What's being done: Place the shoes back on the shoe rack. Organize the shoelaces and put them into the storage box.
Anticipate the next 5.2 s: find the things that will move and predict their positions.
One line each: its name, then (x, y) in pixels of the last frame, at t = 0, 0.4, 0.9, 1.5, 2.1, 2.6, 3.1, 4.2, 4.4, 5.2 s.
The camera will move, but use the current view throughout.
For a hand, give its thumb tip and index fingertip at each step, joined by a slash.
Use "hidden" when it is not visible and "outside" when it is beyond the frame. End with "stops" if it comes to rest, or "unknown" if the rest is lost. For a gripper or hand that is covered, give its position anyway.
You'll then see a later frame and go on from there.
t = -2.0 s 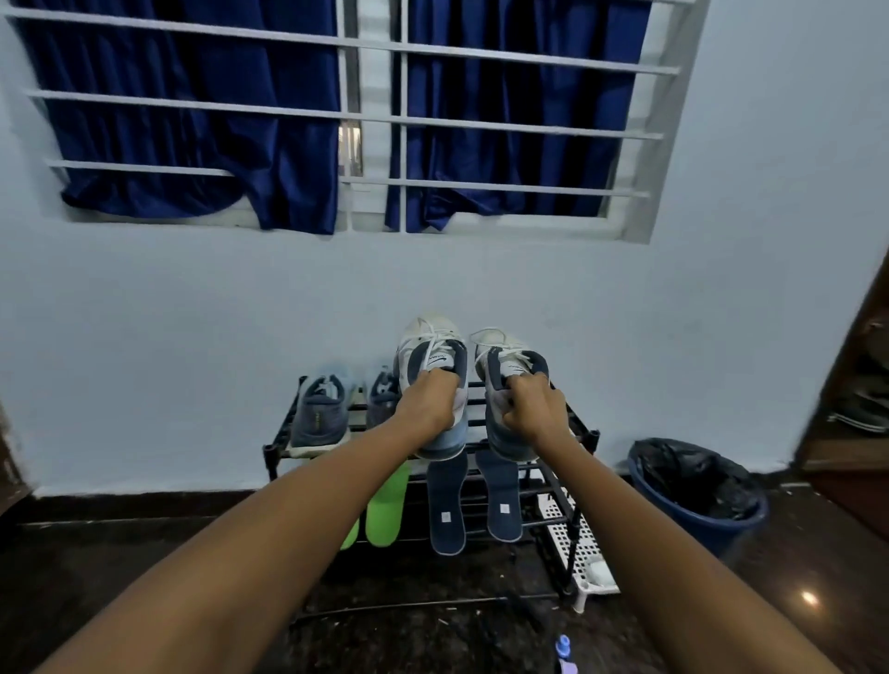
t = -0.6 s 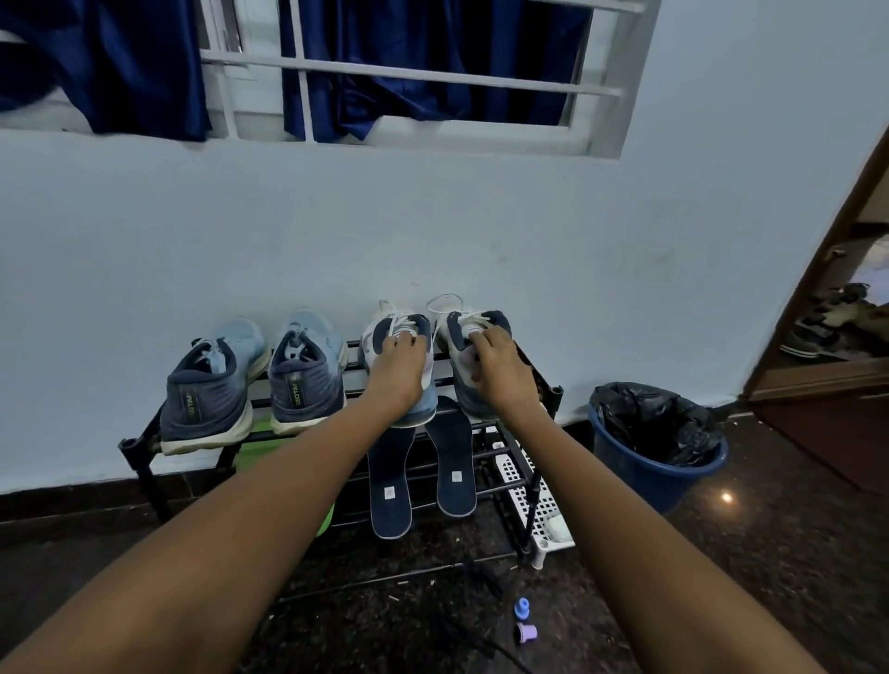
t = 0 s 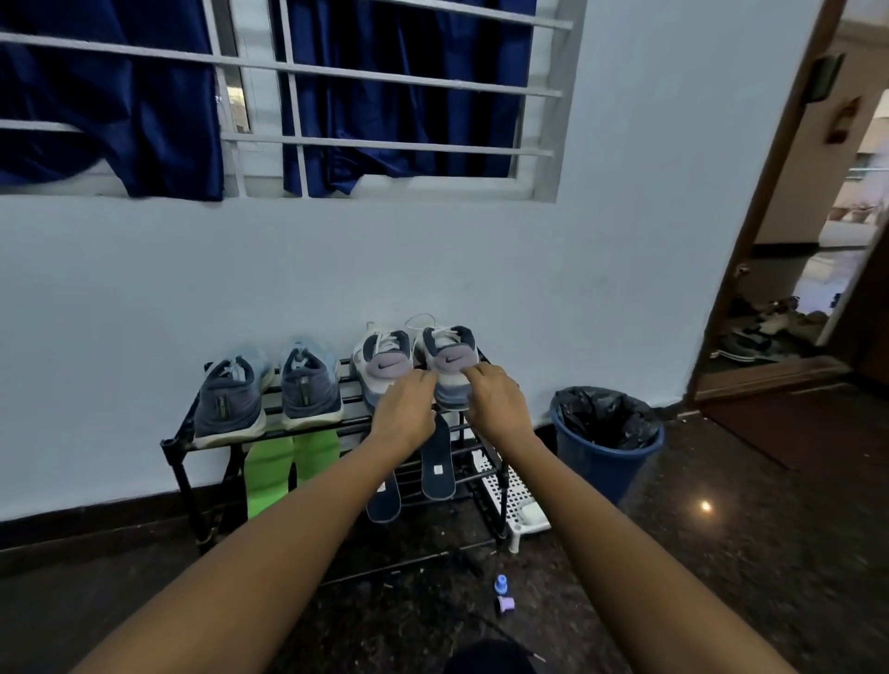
white plastic basket: (513, 493) (513, 493) (513, 493) (516, 485) (538, 521) (539, 539) stops
black shoelace: (479, 621) (479, 621) (479, 621) (479, 621) (479, 621) (479, 621) (463, 614) (405, 563) (444, 589) (434, 559)
left hand: (426, 402)/(434, 368) (422, 488)/(427, 457) (431, 555)/(436, 533) (425, 589)/(430, 571) (430, 597)/(436, 582) (436, 616)/(440, 611) (467, 610)/(474, 623) unknown
right hand: (482, 402)/(470, 376) (534, 529)/(521, 503) (539, 563)/(531, 542) (539, 550)/(533, 535) (564, 614)/(556, 595) (537, 666)/(535, 656) (468, 632)/(468, 637) (497, 614)/(490, 603) (469, 602)/(460, 566) (437, 566)/(432, 571)

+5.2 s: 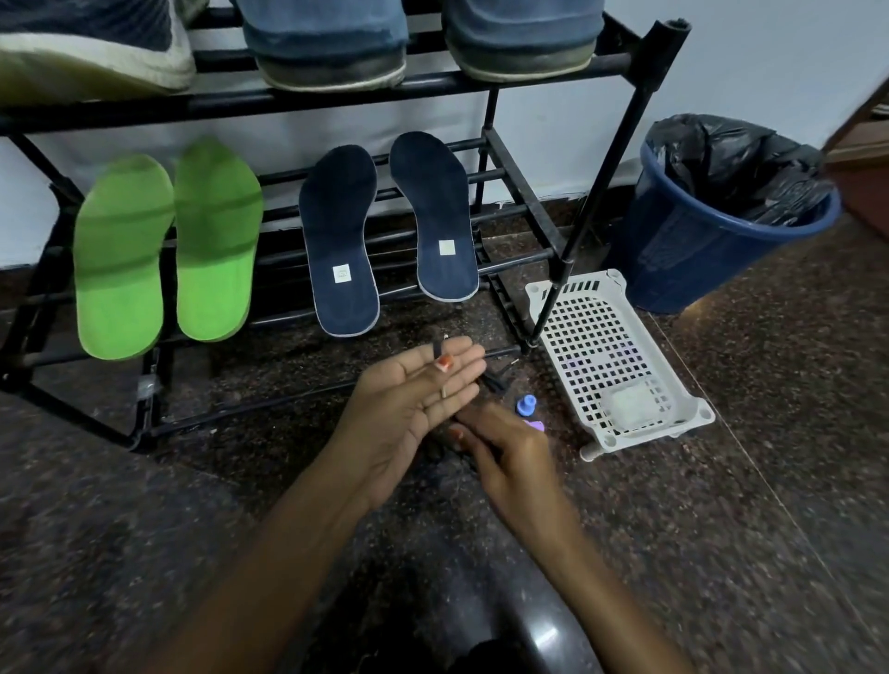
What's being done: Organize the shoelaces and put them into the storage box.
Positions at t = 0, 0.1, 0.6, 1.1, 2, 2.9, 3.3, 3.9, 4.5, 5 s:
black shoelace: (444, 403) (443, 398) (465, 406) (433, 387) (439, 385) (463, 366) (520, 334) (442, 389) (435, 382) (436, 437)
left hand: (453, 360)/(473, 341) (453, 364)/(473, 347) (472, 383)/(504, 403) (445, 350)/(474, 358) (442, 347)/(475, 349) (374, 335)/(386, 365) (319, 324)/(330, 349) (430, 361)/(441, 393) (423, 337)/(445, 355) (446, 389)/(467, 424)
right hand: (452, 421)/(440, 424) (447, 433)/(436, 429) (482, 366)/(480, 363) (434, 428)/(429, 426) (434, 424)/(435, 451) (529, 378)/(521, 364) (696, 327)/(682, 317) (457, 398)/(442, 357) (437, 413)/(428, 425) (455, 394)/(446, 386)

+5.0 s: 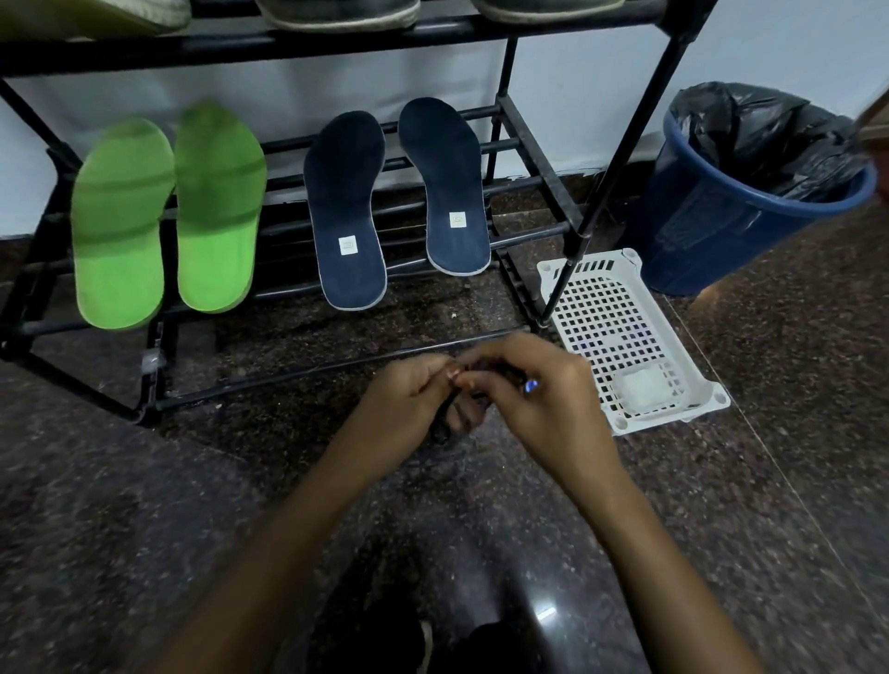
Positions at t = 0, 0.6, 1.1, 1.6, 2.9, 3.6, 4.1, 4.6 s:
black shoelace: (444, 414) (437, 348) (468, 387) (444, 354) (463, 397) (462, 366) (461, 381) (477, 403)
left hand: (456, 364)/(476, 401) (427, 319)/(465, 318) (466, 362)/(504, 388) (443, 339)/(476, 333) (467, 365)/(486, 397) (447, 338)/(480, 373) (464, 366)/(494, 380) (470, 356)/(487, 403)
right hand: (465, 369)/(456, 360) (441, 401)/(432, 398) (492, 337)/(495, 328) (442, 417)/(432, 400) (465, 402)/(458, 396) (502, 375)/(486, 381) (454, 415)/(449, 414) (491, 368)/(486, 361)

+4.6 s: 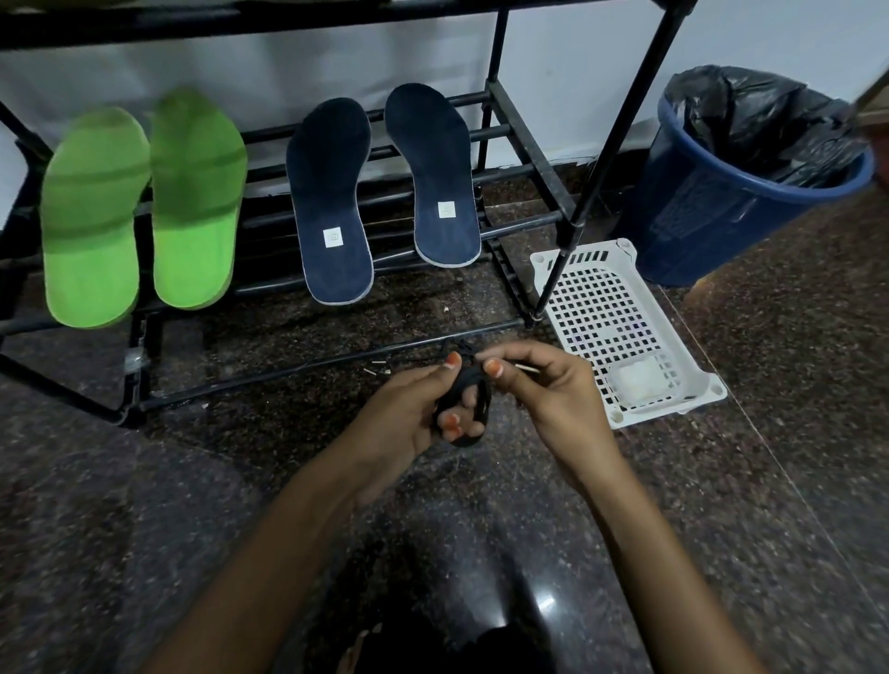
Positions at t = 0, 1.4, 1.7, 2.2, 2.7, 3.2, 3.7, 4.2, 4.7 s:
black shoelace: (467, 399) (585, 330) (591, 294) (564, 294) stops
black shoelace: (484, 361) (484, 361) (484, 361) (484, 361) (484, 361) (484, 361) (484, 361) (434, 392) (439, 389)
left hand: (459, 351)/(477, 399) (492, 345)/(519, 358) (469, 374)/(494, 382) (446, 392)/(469, 396) (449, 390)/(472, 395) (454, 396)/(477, 399) (450, 396)/(471, 398) (405, 422)/(422, 421) (375, 424)/(388, 414)
right hand: (482, 362)/(476, 356) (591, 328)/(583, 319) (602, 289)/(598, 288) (567, 292)/(566, 293) (559, 289)/(561, 287) (587, 288)/(582, 288) (571, 326)/(561, 322) (464, 377)/(454, 370) (440, 365)/(440, 369)

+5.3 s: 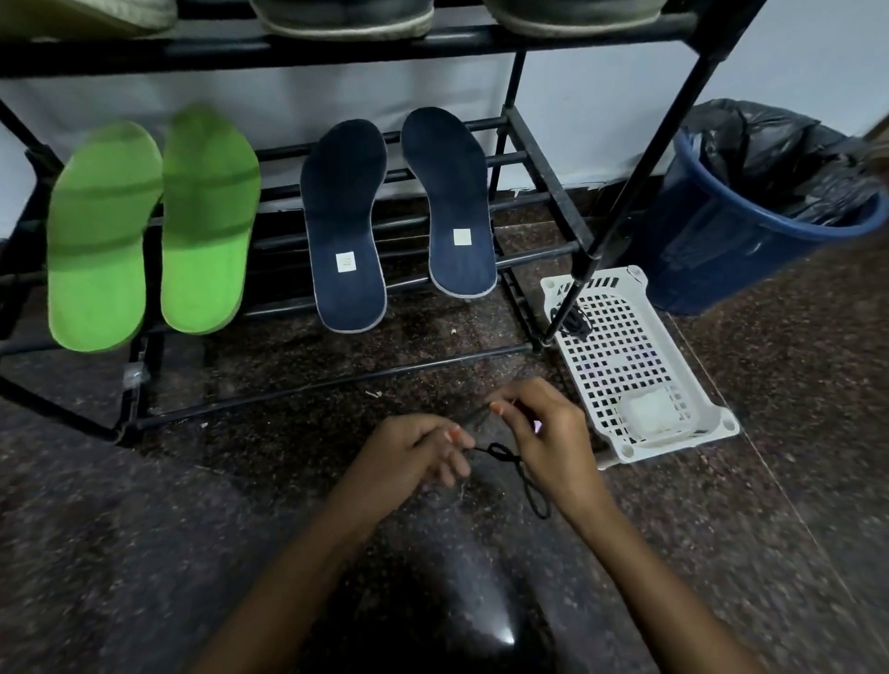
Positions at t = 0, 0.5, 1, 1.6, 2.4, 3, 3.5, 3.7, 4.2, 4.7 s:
black shoelace: (503, 456) (470, 455) (513, 475) (499, 407) (506, 478) (467, 445) (463, 413) (458, 411) (478, 445) (460, 415)
left hand: (453, 426)/(474, 448) (466, 377)/(489, 371) (494, 403)/(509, 434) (369, 330)/(379, 329) (481, 399)/(501, 423) (470, 411)/(490, 443) (458, 379)/(496, 383) (454, 377)/(488, 371) (481, 416)/(515, 441) (457, 385)/(491, 377)
right hand: (495, 402)/(486, 403) (469, 451)/(453, 437) (503, 424)/(500, 425) (573, 441)/(582, 483) (496, 395)/(491, 394) (484, 422)/(474, 421) (473, 428)/(470, 447) (453, 455)/(445, 453) (507, 380)/(499, 377) (456, 470)/(449, 469)

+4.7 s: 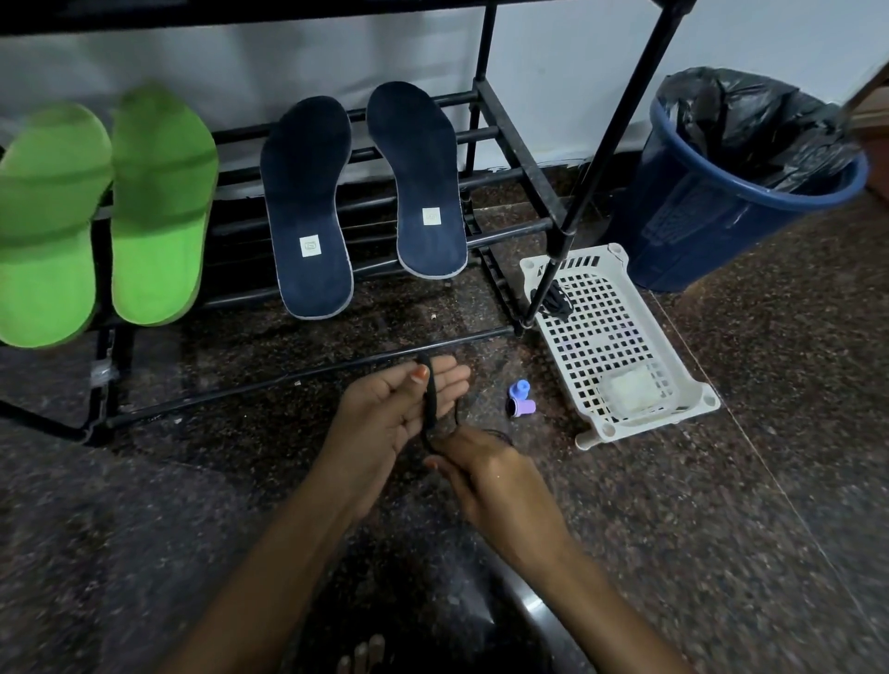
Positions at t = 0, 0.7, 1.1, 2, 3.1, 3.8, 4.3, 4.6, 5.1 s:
black shoelace: (429, 399) (447, 425) (426, 397) (441, 395) (438, 389) (459, 427) (443, 405) (430, 405) (448, 452)
left hand: (426, 368)/(459, 359) (450, 393)/(489, 418) (420, 352)/(458, 353) (434, 362)/(470, 360) (430, 362)/(464, 353) (461, 402)/(498, 415) (434, 375)/(473, 370) (422, 376)/(458, 371) (462, 416)/(488, 440)
right hand: (426, 455)/(422, 455) (473, 372)/(467, 370) (426, 442)/(427, 461) (449, 426)/(443, 448) (450, 428)/(440, 433) (483, 372)/(470, 364) (444, 437)/(444, 473) (444, 448)/(434, 439) (459, 417)/(457, 413)

